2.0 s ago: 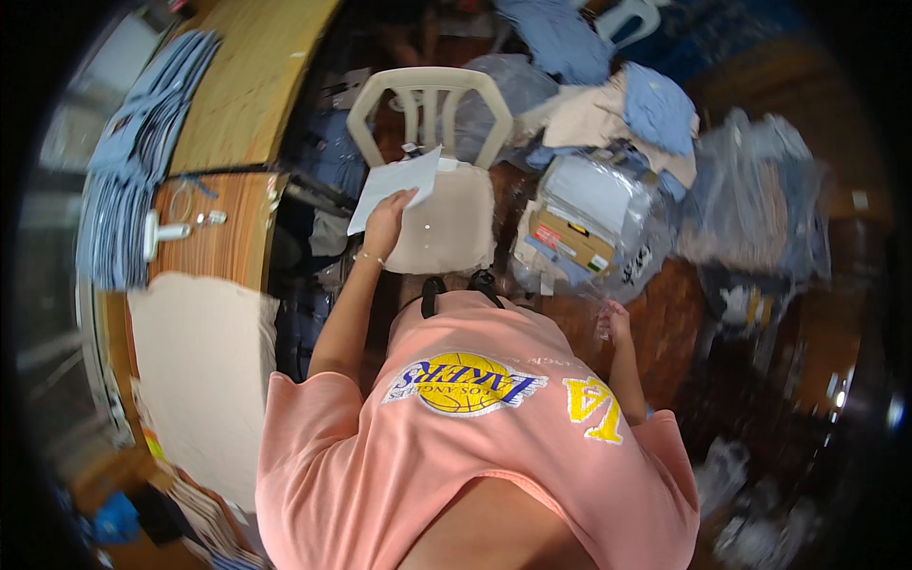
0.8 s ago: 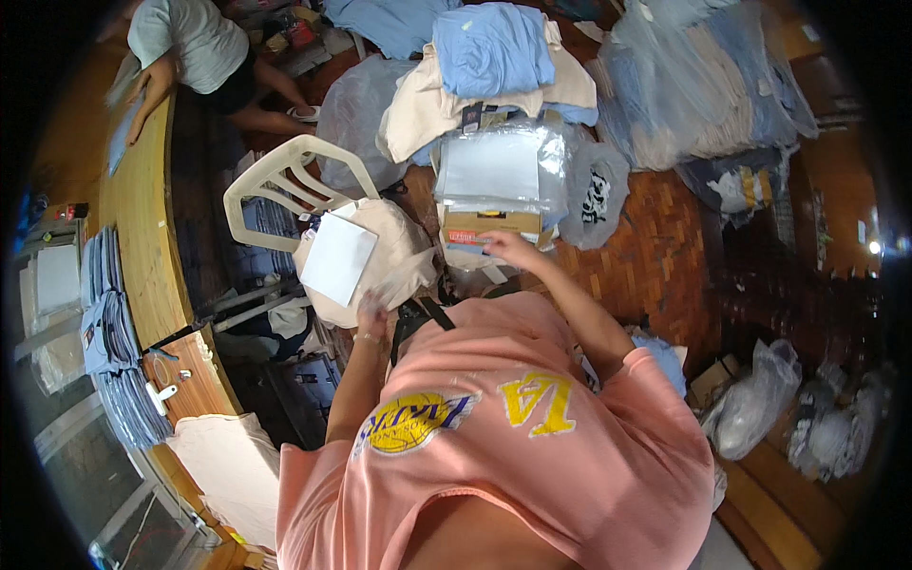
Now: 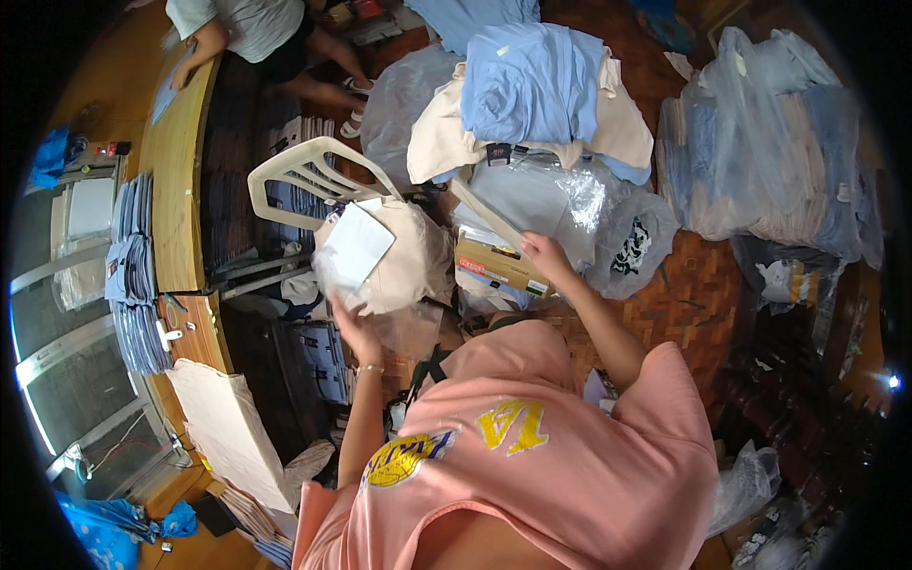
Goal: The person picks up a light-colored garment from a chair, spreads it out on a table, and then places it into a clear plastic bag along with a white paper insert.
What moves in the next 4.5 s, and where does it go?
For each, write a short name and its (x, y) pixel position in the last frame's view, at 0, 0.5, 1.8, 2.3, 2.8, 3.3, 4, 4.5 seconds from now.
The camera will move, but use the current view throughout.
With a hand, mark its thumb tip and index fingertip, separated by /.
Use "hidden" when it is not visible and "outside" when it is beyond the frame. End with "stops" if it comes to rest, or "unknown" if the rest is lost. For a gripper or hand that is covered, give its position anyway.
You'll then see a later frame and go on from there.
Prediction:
white paper insert: (487, 214) (433, 220) (680, 349) (623, 301) (546, 353) (481, 341) hidden hidden
clear plastic bag: (382, 295) (446, 333) (520, 217) (518, 231) stops
clear plastic bag: (493, 218) (440, 236) (688, 363) (636, 318) (541, 339) (476, 336) (491, 365) (497, 389)
left hand: (359, 309)/(344, 291) (373, 264)/(401, 251) (507, 250)/(493, 222) (516, 261)/(515, 233) (520, 298)/(528, 251) (474, 341)/(470, 328) (488, 359)/(488, 353) (495, 382)/(493, 373)
right hand: (521, 245)/(521, 240) (502, 221)/(492, 210) (737, 338)/(735, 320) (683, 315)/(679, 305) (514, 302)/(514, 292) (492, 340)/(496, 328) (497, 354)/(497, 349) (507, 362)/(503, 365)

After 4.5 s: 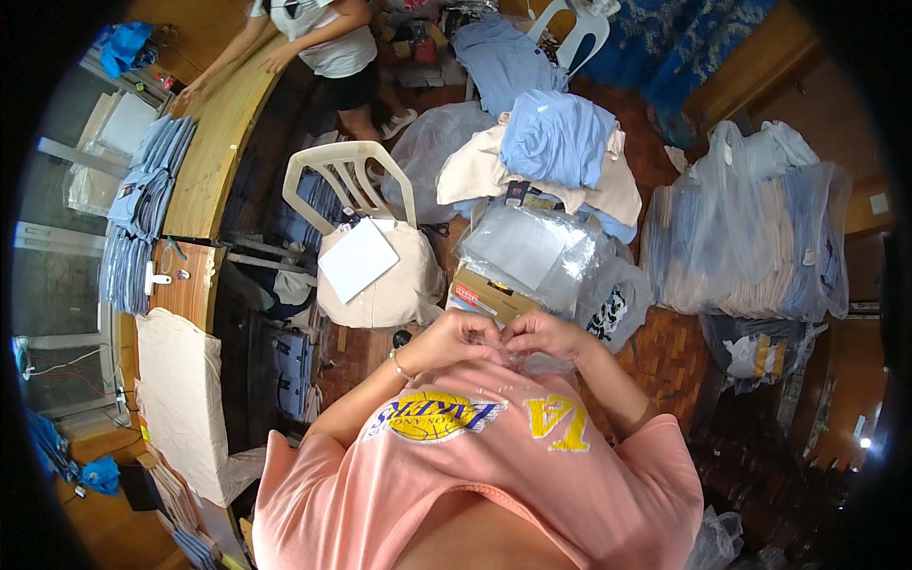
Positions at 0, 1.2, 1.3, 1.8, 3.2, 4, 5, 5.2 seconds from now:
white paper insert: hidden (487, 333) (485, 331) (492, 322) (492, 345) (479, 360) (479, 241) (490, 231)
clear plastic bag: (502, 356) (493, 333) (485, 331) (494, 325) (507, 329) (466, 357) (479, 229) (486, 219)
left hand: (496, 357)/(496, 349) (472, 359)/(475, 315) (497, 366)/(507, 301) (475, 327)/(477, 322) (496, 361)/(527, 359) (429, 372)/(463, 379) (387, 195)/(385, 182) (397, 192)/(382, 184)
right hand: (508, 345)/(503, 350) (528, 314)/(527, 317) (502, 331)/(502, 328) (512, 335)/(514, 332) (559, 327)/(557, 287) (570, 406)/(534, 387) (565, 220)/(578, 199) (573, 222)/(577, 213)

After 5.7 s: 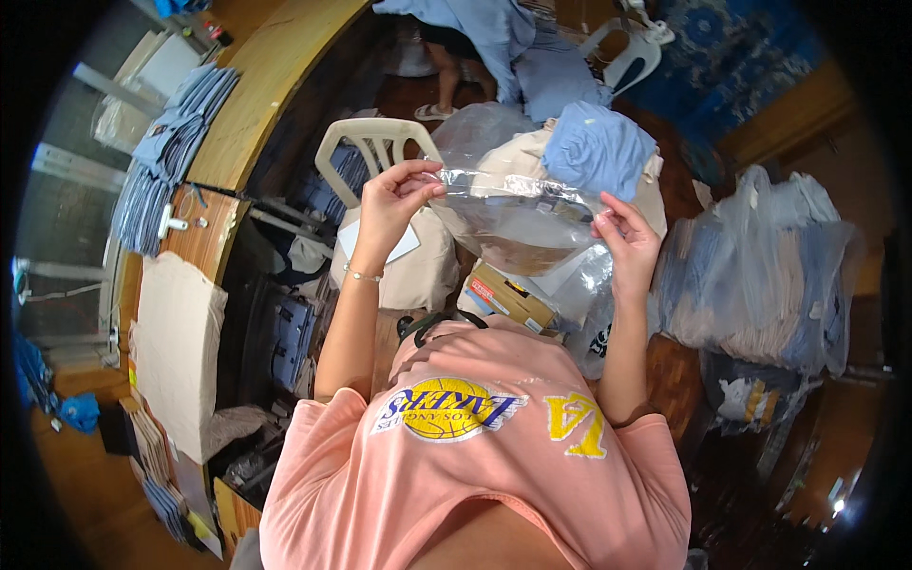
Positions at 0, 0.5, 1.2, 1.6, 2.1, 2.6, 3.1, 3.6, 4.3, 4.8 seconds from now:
white paper insert: (520, 239) (424, 206) (403, 268) (383, 287) (320, 308) (329, 316) (276, 259) (352, 214) (377, 246) (377, 246)
clear plastic bag: (517, 221) (421, 197) (391, 272) (369, 287) (305, 304) (313, 322) (397, 301) (481, 363) (461, 338) (558, 239)
left hand: (437, 183)/(438, 169) (332, 203)/(328, 198) (396, 288)/(392, 246) (349, 284)/(367, 276) (268, 325)/(274, 314) (291, 323)/(292, 314) (231, 270)/(233, 262) (329, 228)/(335, 226) (443, 352)/(475, 323) (528, 213)/(535, 206)
right hand: (599, 217)/(602, 194) (508, 168)/(506, 165) (395, 257)/(390, 255) (400, 264)/(383, 236) (347, 300)/(357, 296) (354, 325)/(362, 317) (430, 331)/(433, 327) (503, 414)/(503, 412) (472, 341)/(480, 331) (593, 275)/(592, 261)

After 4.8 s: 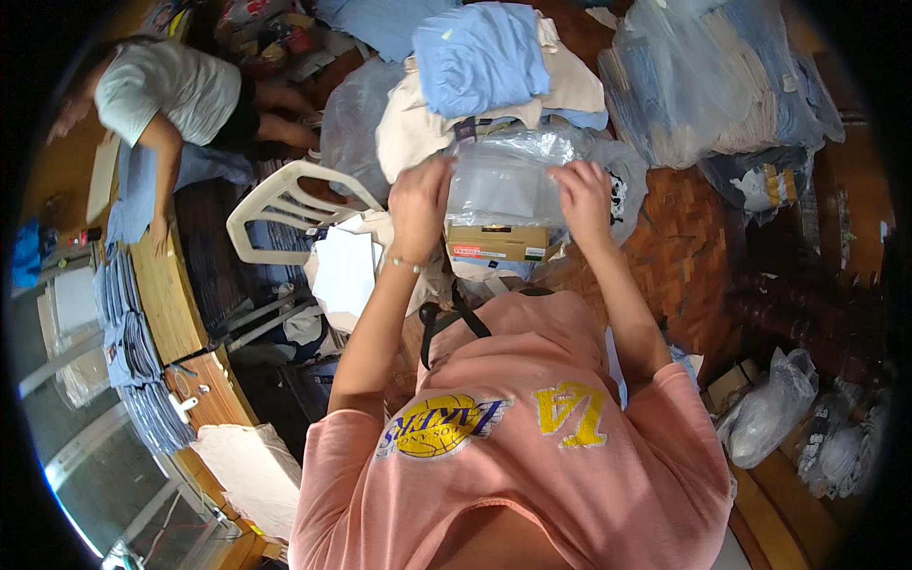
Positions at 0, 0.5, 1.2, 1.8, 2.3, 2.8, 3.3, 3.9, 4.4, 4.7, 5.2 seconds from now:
white paper insert: (496, 185) (496, 185) (496, 185) (490, 241) (413, 254) (345, 329) (311, 332) (316, 365) (315, 413) (321, 405) (349, 389)
clear plastic bag: (502, 178) (495, 185) (527, 174) (504, 179) stops
clear plastic bag: hidden hidden (486, 201) (492, 251) (432, 254) (350, 327) (317, 324) (298, 331) (310, 395) (320, 387) (339, 372)
left hand: (453, 177)/(454, 163) (481, 239)/(478, 204) (495, 234)/(507, 217) (432, 287)/(445, 263) (435, 296)/(422, 266) (303, 315)/(326, 318) (280, 338)/(286, 335) (260, 367)/(271, 366) (280, 383)/(265, 371) (295, 372)/(291, 361) (262, 334)/(262, 326)
right hand: (561, 185)/(551, 173) (524, 222)/(521, 215) (529, 181)/(524, 177) (556, 181)/(551, 195) (453, 240)/(428, 232) (398, 363)/(400, 338) (311, 338)/(311, 324) (301, 337)/(304, 259) (295, 378)/(289, 361) (318, 374)/(308, 359) (338, 353)/(324, 334)

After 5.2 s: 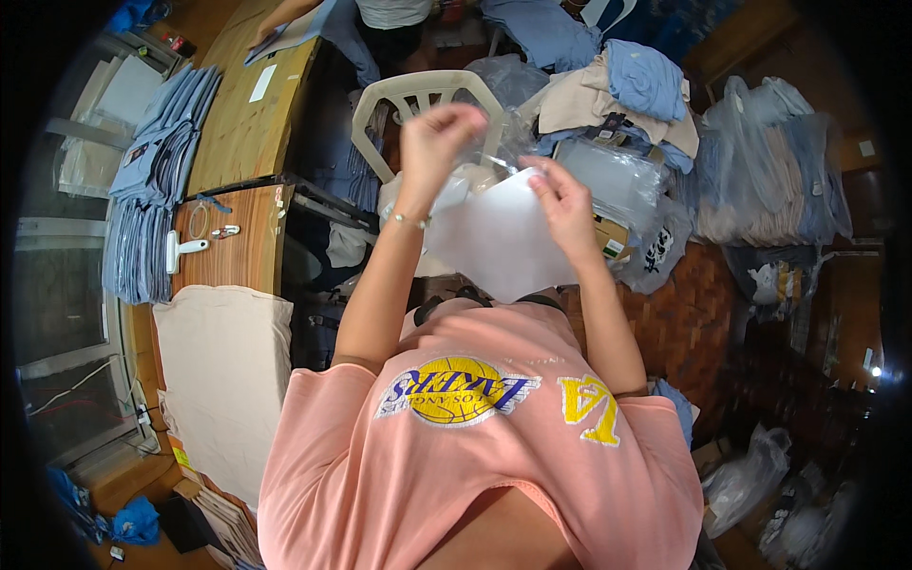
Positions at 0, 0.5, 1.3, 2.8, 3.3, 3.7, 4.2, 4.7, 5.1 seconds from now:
white paper insert: (502, 238) (463, 196) (480, 248) (503, 239) (497, 241) (470, 201) (480, 182) (491, 218) (480, 206)
clear plastic bag: (492, 221) (467, 181) (477, 222) (501, 216) (497, 228) (472, 185) (482, 170) (491, 193) (483, 185)
left hand: (478, 121)/(479, 117) (506, 128)/(502, 103) (442, 185)/(439, 183) (441, 134)/(438, 131) (372, 129)/(431, 113) (427, 129)/(442, 129) (403, 119)/(418, 111) (402, 123)/(422, 122) (417, 136)/(420, 122)
right hand: (535, 182)/(528, 162) (492, 138)/(491, 132) (515, 213)/(520, 204) (557, 209)/(556, 200) (548, 203)/(544, 195) (559, 167)/(554, 142) (576, 137)/(561, 126) (600, 157)/(583, 153) (582, 175)/(579, 153)

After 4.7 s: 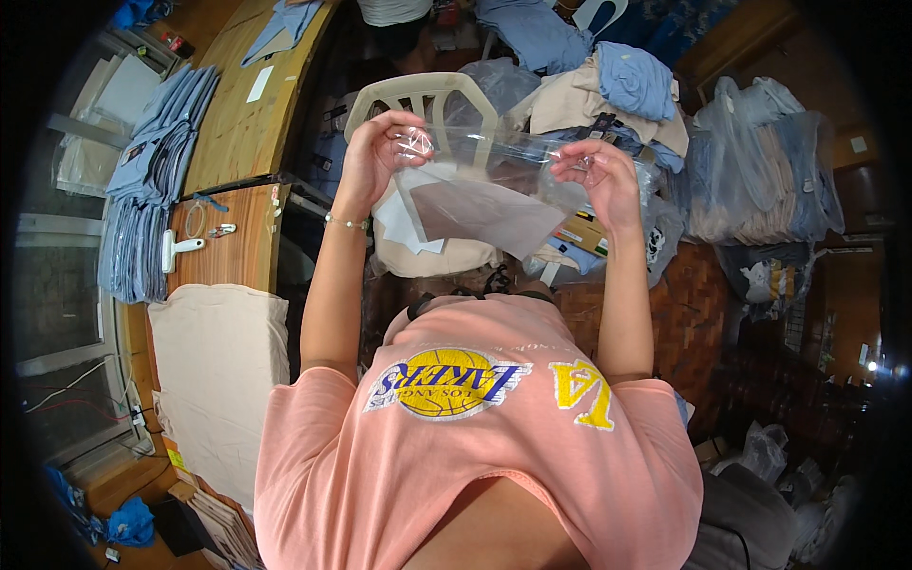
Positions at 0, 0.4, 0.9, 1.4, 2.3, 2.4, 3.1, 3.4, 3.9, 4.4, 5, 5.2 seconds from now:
white paper insert: (484, 212) (474, 202) (437, 196) (520, 223) (391, 157) (384, 158) (424, 210) stops
clear plastic bag: (484, 188) (476, 181) (439, 183) (523, 216) (576, 291) (575, 291) (603, 291) (582, 233) (585, 184) (590, 191) (600, 196) (601, 193)
left hand: (400, 120)/(419, 119) (414, 132)/(417, 120) (395, 128)/(402, 120) (487, 204)/(498, 197) (324, 166)/(328, 166) (324, 173)/(326, 171) (394, 223)/(372, 225) (452, 256)/(447, 247) (472, 306)/(466, 303) (538, 268)/(537, 262) (592, 220)/(598, 209) (589, 222)/(595, 215)
right hand: (590, 152)/(573, 148) (573, 170)/(571, 150) (514, 178)/(506, 176) (524, 186)/(514, 201) (598, 302)/(595, 303) (600, 306)/(597, 308) (633, 321)/(628, 318) (626, 247)/(623, 247) (595, 188)/(598, 167) (601, 203)/(601, 194) (597, 197)/(598, 196) (594, 196)/(593, 194)

